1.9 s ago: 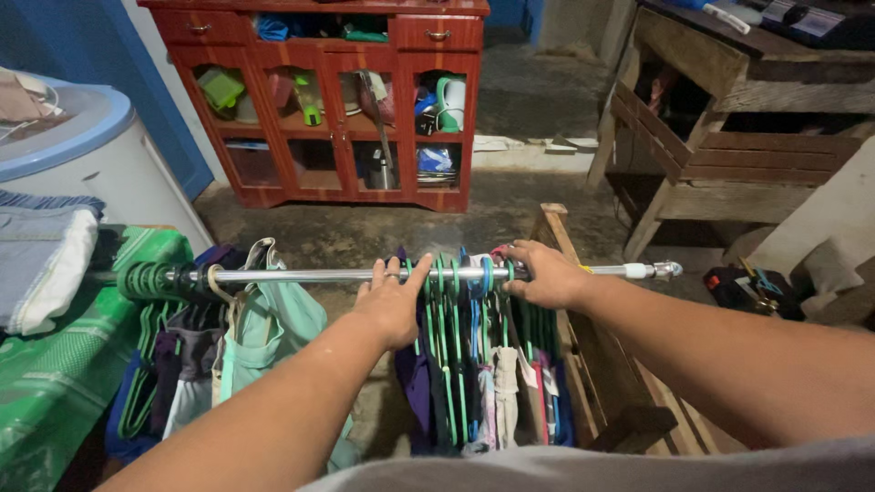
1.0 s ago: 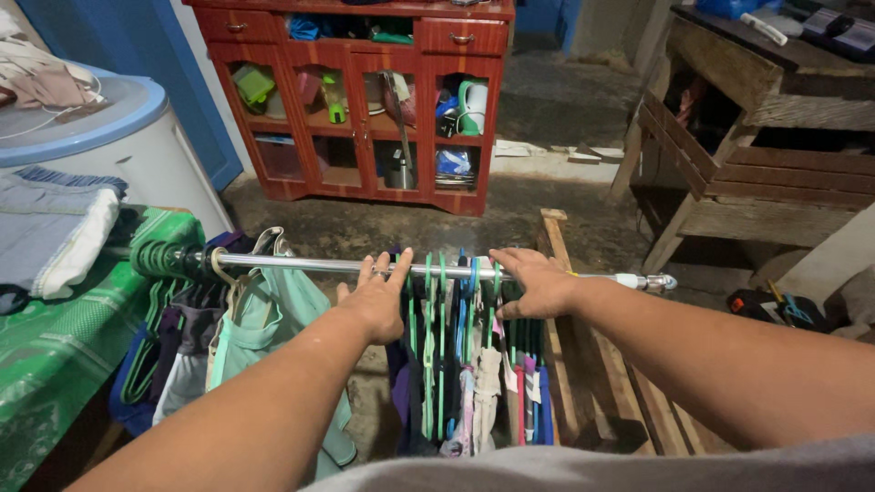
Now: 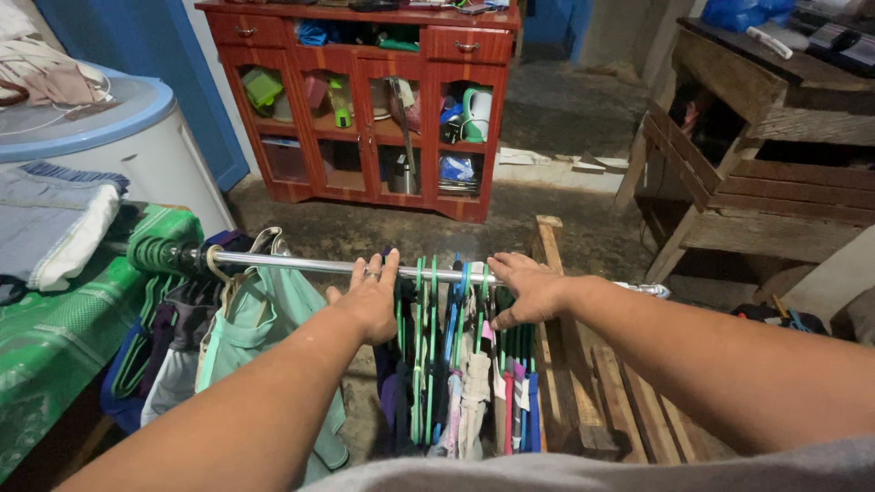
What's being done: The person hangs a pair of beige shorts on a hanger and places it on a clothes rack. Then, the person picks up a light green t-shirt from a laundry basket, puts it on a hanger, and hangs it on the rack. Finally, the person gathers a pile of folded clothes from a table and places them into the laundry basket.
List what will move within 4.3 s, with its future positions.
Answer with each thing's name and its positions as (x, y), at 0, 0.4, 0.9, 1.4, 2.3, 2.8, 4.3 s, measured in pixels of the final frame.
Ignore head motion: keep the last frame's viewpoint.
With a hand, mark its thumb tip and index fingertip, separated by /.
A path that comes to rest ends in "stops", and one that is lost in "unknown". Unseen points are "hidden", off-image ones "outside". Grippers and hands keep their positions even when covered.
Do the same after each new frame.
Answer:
left hand: (380, 318)/(391, 249) (409, 327)/(433, 255) (405, 323)/(433, 255) (405, 318)/(423, 254) (407, 308)/(424, 252) (436, 316)/(472, 261) (465, 323)/(483, 258)
right hand: (496, 328)/(492, 257) (497, 313)/(496, 255) (525, 304)/(535, 247) (536, 322)/(538, 258) (529, 323)/(529, 253) (531, 324)/(538, 251) (532, 323)/(528, 249)

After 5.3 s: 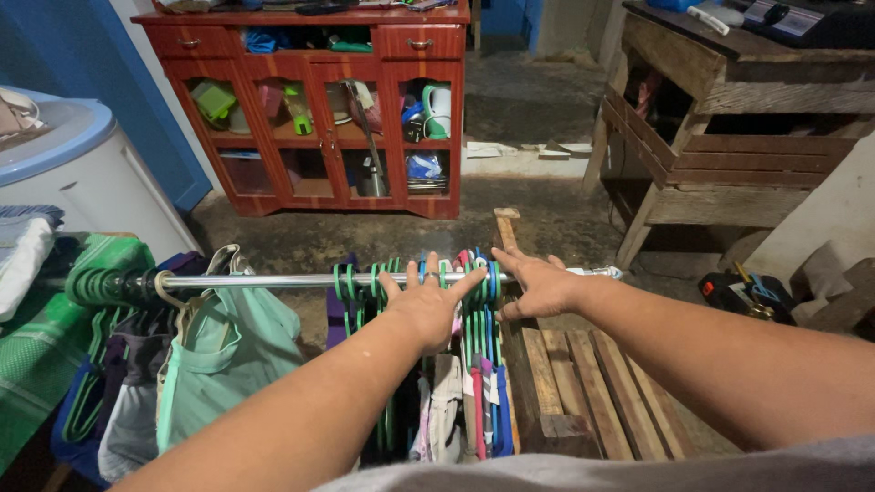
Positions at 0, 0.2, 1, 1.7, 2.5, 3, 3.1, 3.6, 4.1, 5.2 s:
left hand: (440, 333)/(482, 268) (444, 331)/(487, 266) (407, 319)/(411, 253) (385, 331)/(388, 265) (380, 324)/(364, 266) (404, 322)/(400, 262) (407, 326)/(406, 259) (389, 339)/(399, 264) (378, 344)/(390, 264) (202, 376)/(198, 299)
right hand: (501, 320)/(496, 247) (501, 321)/(495, 246) (492, 295)/(488, 255) (468, 309)/(431, 260) (470, 324)/(420, 266) (473, 323)/(432, 266) (473, 322)/(427, 263) (470, 316)/(437, 263) (474, 340)/(415, 276) (370, 341)/(330, 267)

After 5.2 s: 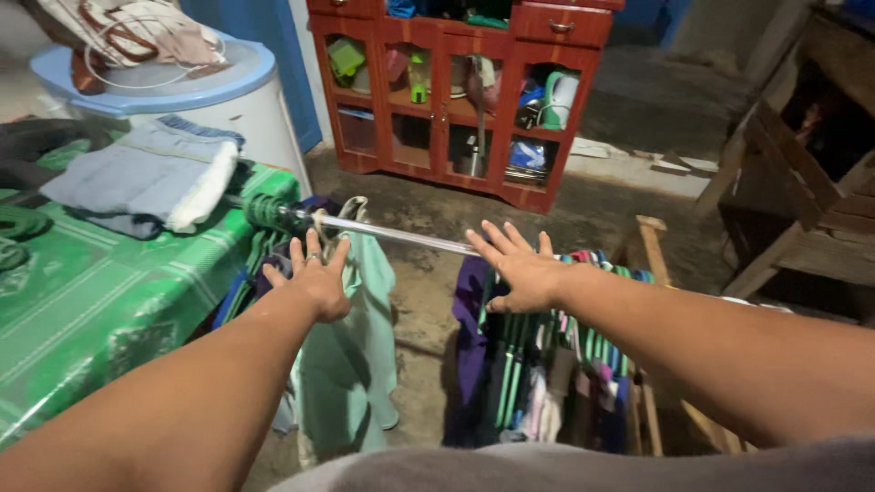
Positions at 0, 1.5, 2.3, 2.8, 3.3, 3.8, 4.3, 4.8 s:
right hand: (493, 313)/(469, 234) (314, 358)/(257, 280) outside outside outside outside outside outside

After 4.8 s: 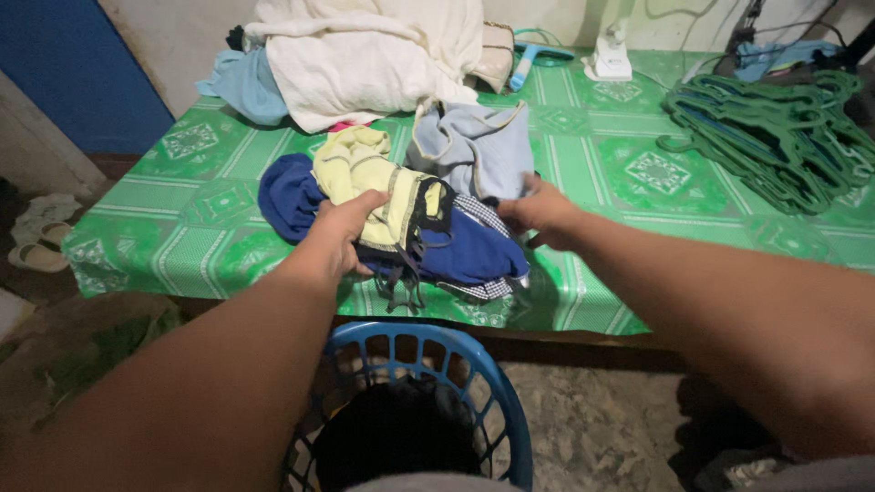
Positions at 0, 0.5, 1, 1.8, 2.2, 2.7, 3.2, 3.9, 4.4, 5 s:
pile of yellow, blue and grey clothes: (403, 202) (395, 266) (390, 372) stops
black garment: hidden (533, 274) (533, 274) (477, 270) (440, 302) (413, 475) (413, 475) (435, 446) (432, 436) (435, 445)
left hand: (386, 191)/(353, 199) (329, 294)/(355, 267) (367, 410)/(369, 392) (400, 279)/(364, 249) (425, 306)/(403, 286) (301, 395)/(296, 381) (378, 398)/(383, 398) (403, 482)/(393, 481) (381, 468)/(374, 467) (377, 348)/(375, 321)
right hand: (497, 210)/(525, 176) (475, 289)/(453, 290) (475, 398)/(442, 361) (495, 249)/(514, 203) (489, 339)/(465, 285) (509, 387)/(483, 341) (531, 390)/(508, 336) (536, 383)/(512, 322) (555, 398)/(525, 336) (618, 400)/(583, 328)

